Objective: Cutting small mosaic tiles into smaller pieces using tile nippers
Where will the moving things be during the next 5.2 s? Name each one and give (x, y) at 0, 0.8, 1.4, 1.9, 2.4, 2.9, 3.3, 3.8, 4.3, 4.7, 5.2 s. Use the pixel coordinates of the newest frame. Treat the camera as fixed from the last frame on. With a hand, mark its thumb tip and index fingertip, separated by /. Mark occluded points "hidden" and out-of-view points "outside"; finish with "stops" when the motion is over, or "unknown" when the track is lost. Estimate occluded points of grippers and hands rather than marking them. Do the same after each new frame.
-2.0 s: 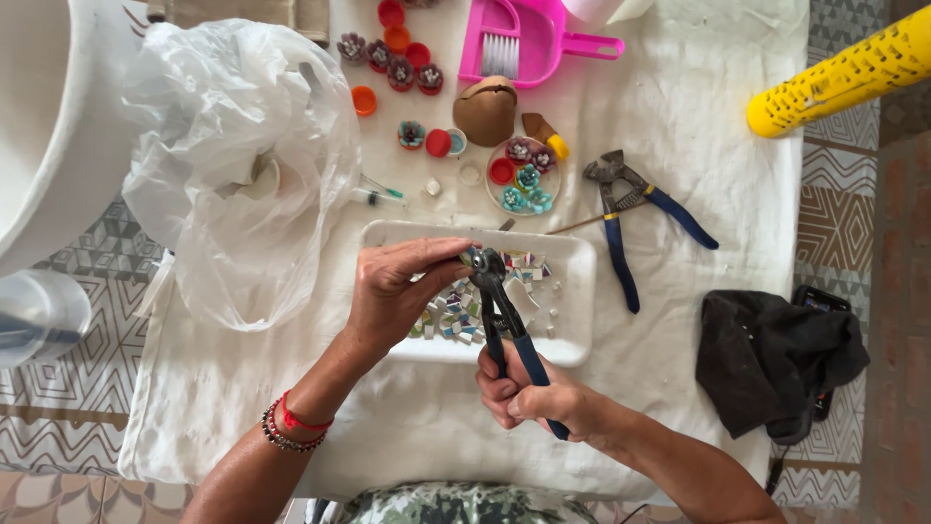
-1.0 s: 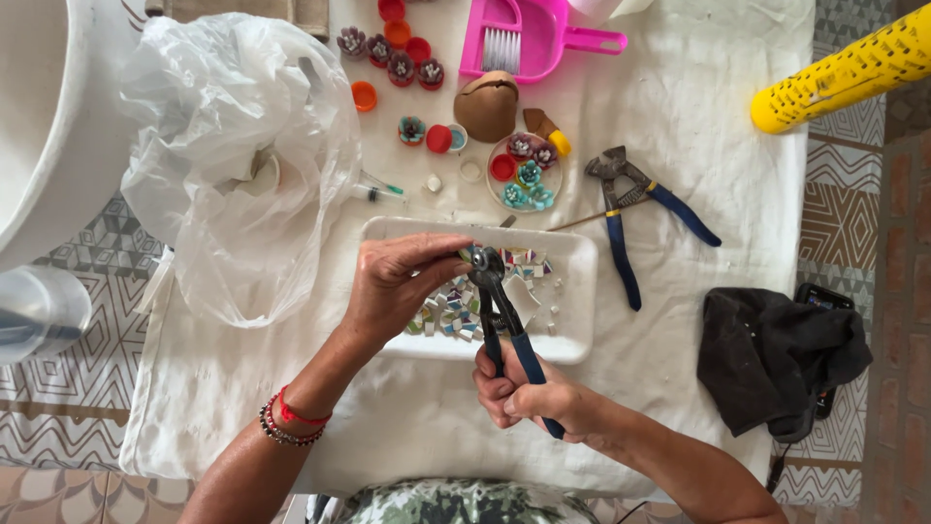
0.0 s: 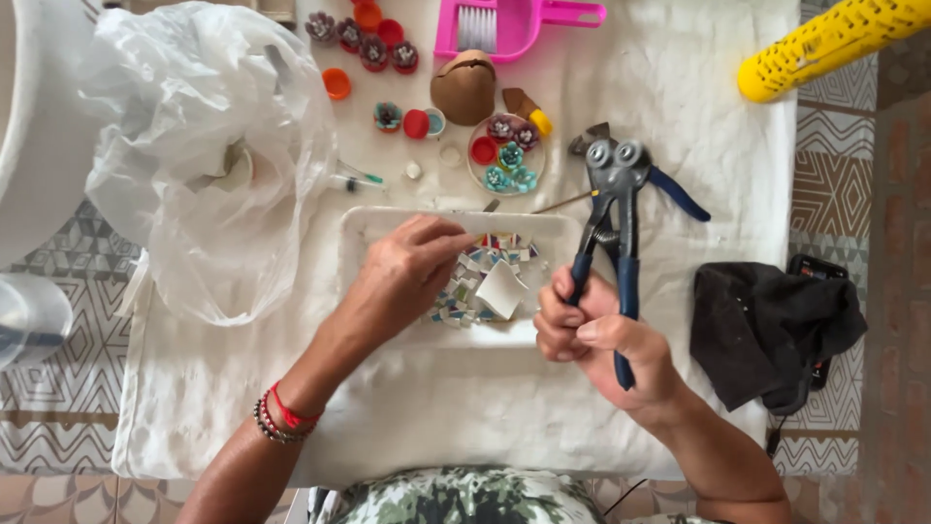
wheeled tile nippers with blue handles: (611, 233) (582, 236) (535, 260) (528, 266) (512, 284) (488, 307) (483, 307) stops
striped ceramic shard with white back: (500, 290) (467, 236) (428, 228) (381, 205) (390, 210) (403, 241) stops
left hand: (454, 251)/(475, 245) (454, 237)/(458, 208) (400, 193)/(422, 214) (396, 208)/(389, 184) (397, 204)/(401, 169) (424, 225)/(429, 196) (424, 223)/(430, 198) stops
right hand: (580, 341)/(560, 295) (564, 349)/(538, 296) (530, 352)/(506, 309) (528, 363)/(501, 320) (515, 376)/(489, 333) (509, 400)/(479, 366) (508, 397)/(474, 362) (507, 397)/(477, 366) (505, 399)/(479, 366) (506, 392)/(479, 360) (506, 391)/(480, 361)

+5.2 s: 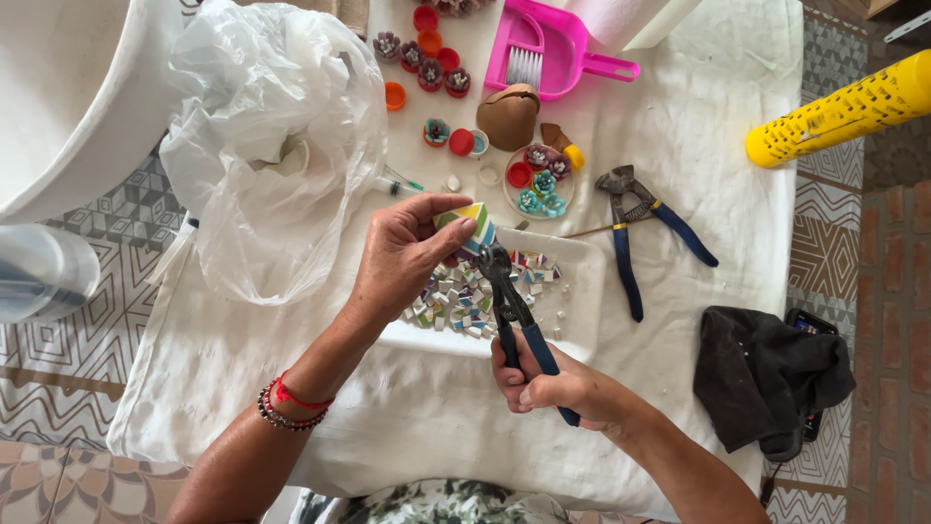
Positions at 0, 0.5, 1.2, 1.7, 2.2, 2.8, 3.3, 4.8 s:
wheeled tile nippers with blue handles: (511, 310) (509, 310) (505, 313) (505, 316) (505, 320) (517, 314) (500, 323) (515, 365)
striped ceramic shard with white back: (468, 229) (468, 228) (467, 231) (468, 234) (470, 236) (482, 224) (469, 238) (502, 274)
left hand: (474, 224)/(475, 206) (472, 224)/(474, 208) (473, 227)/(473, 212) (474, 229)/(476, 215) (478, 233)/(480, 219) (476, 226)/(487, 197) (458, 229)/(496, 222) (513, 278)/(540, 296)
right hand: (530, 399)/(504, 369) (524, 400)/(506, 372) (521, 403)/(504, 377) (522, 407)/(505, 378) (494, 396)/(489, 377) (511, 390)/(504, 375) (495, 396)/(488, 383) (500, 444)/(481, 416)

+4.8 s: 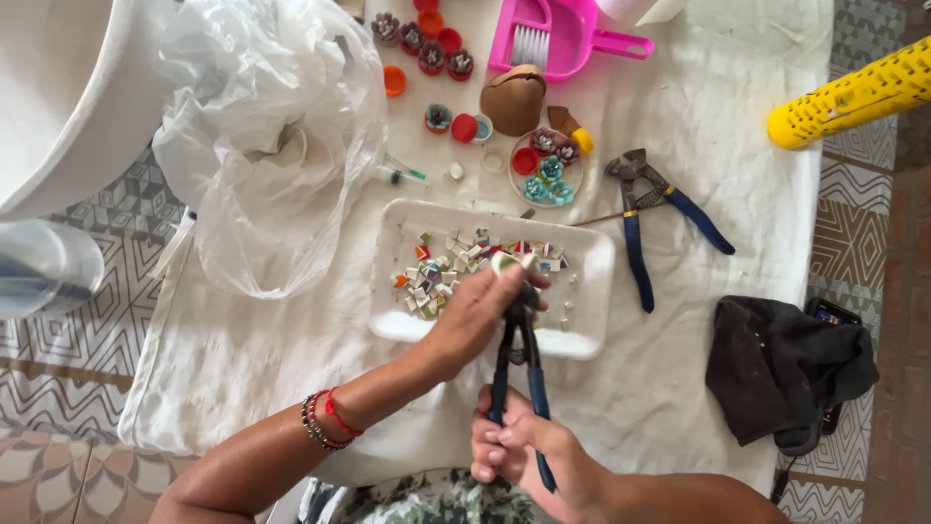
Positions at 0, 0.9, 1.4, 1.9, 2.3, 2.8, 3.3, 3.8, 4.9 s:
wheeled tile nippers with blue handles: (519, 357) (554, 320) (540, 319) (531, 318) (525, 321) (527, 321) (527, 319) (529, 319) (523, 324)
striped ceramic shard with white back: (506, 263) (484, 238) (495, 235) (498, 216) (517, 226) (525, 239) (527, 240) (524, 241) (509, 253)
left hand: (517, 268)/(546, 286) (489, 256)/(490, 201) (491, 231)/(491, 229) (486, 235)/(495, 200) (498, 248)/(505, 217) (505, 255)/(514, 229) (507, 256)/(517, 234) (506, 258)/(514, 235) (504, 269)/(510, 247)
right hand: (504, 437)/(485, 409) (528, 399)/(513, 371) (521, 402)/(502, 373) (509, 403)/(495, 374) (510, 415)/(492, 381) (515, 412)/(494, 375) (514, 412)/(495, 377) (520, 416)/(494, 377) (515, 416)/(497, 389)

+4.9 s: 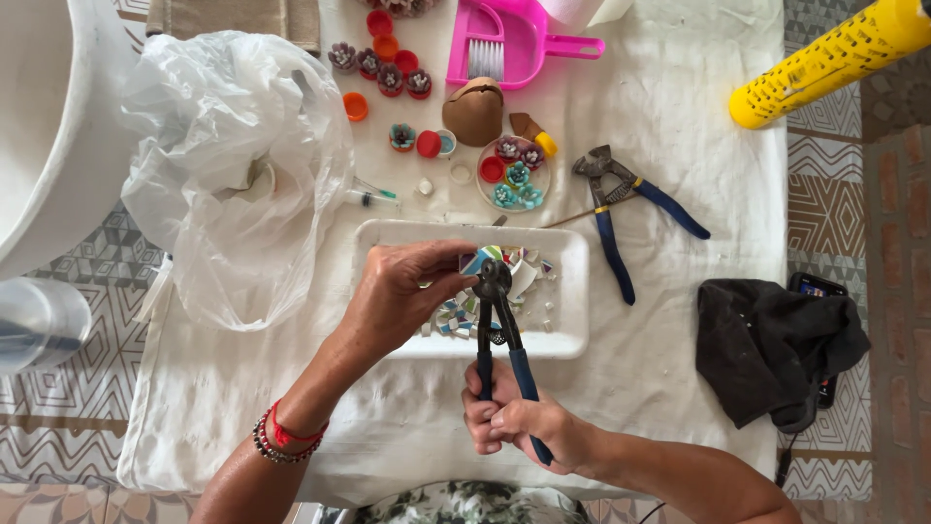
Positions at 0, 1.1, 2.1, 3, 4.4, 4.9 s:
left hand: (473, 278)/(476, 256) (452, 256)/(454, 245) (472, 272)/(468, 248) stops
right hand: (497, 423)/(480, 397) (502, 414)/(491, 385) (496, 426)/(467, 383) (504, 423)/(479, 385) (506, 425)/(483, 390) (510, 425)/(487, 390)

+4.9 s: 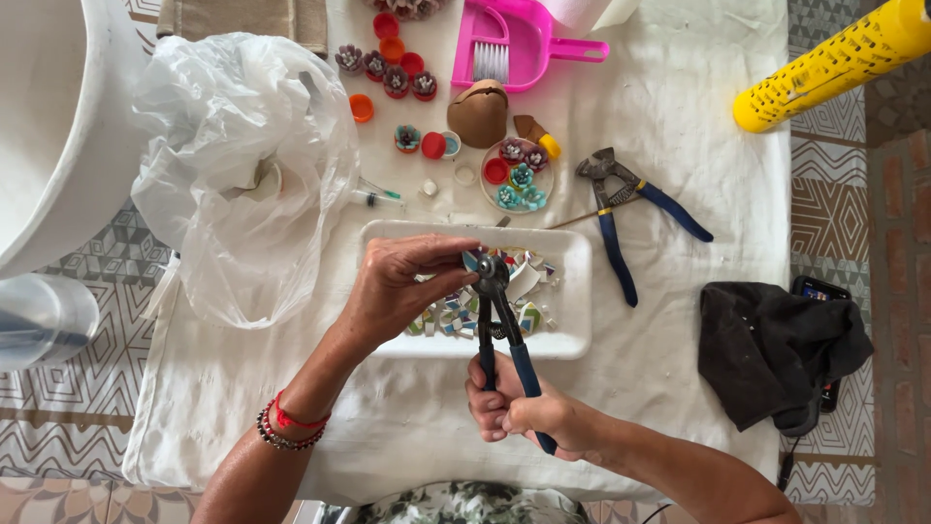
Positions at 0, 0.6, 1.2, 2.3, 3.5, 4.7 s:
left hand: (472, 278)/(478, 249) (472, 275)/(476, 248) (465, 275)/(498, 248) (463, 278)/(495, 254) (469, 278)/(470, 266) (470, 275)/(469, 263)
right hand: (511, 426)/(489, 391) (486, 410)/(494, 390) (505, 432)/(476, 393) (504, 423)/(491, 396) (511, 425)/(491, 393) (497, 418)/(503, 392)

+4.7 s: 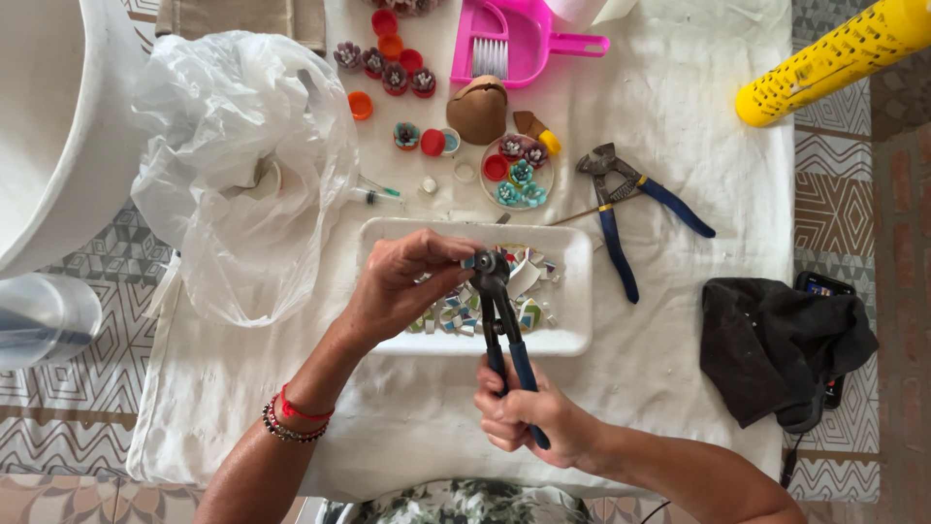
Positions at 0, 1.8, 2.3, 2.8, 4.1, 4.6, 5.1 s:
wheeled tile nippers with blue handles: (500, 322) (597, 330) (590, 328) (515, 332) (500, 327) stops
small purple and white tile piece: hidden hidden hidden (465, 251) (467, 264) stops
left hand: (468, 273)/(467, 260) (587, 205)/(577, 232) (578, 241)/(584, 224) (458, 267)/(457, 253) (468, 273)/(456, 233) (475, 285)/(475, 259) (470, 280)/(475, 261)
right hand: (496, 415)/(502, 390) (555, 426)/(553, 393) (554, 425)/(548, 391) (503, 428)/(487, 394) (503, 421)/(491, 391) (509, 428)/(495, 397) (514, 427)/(495, 395)

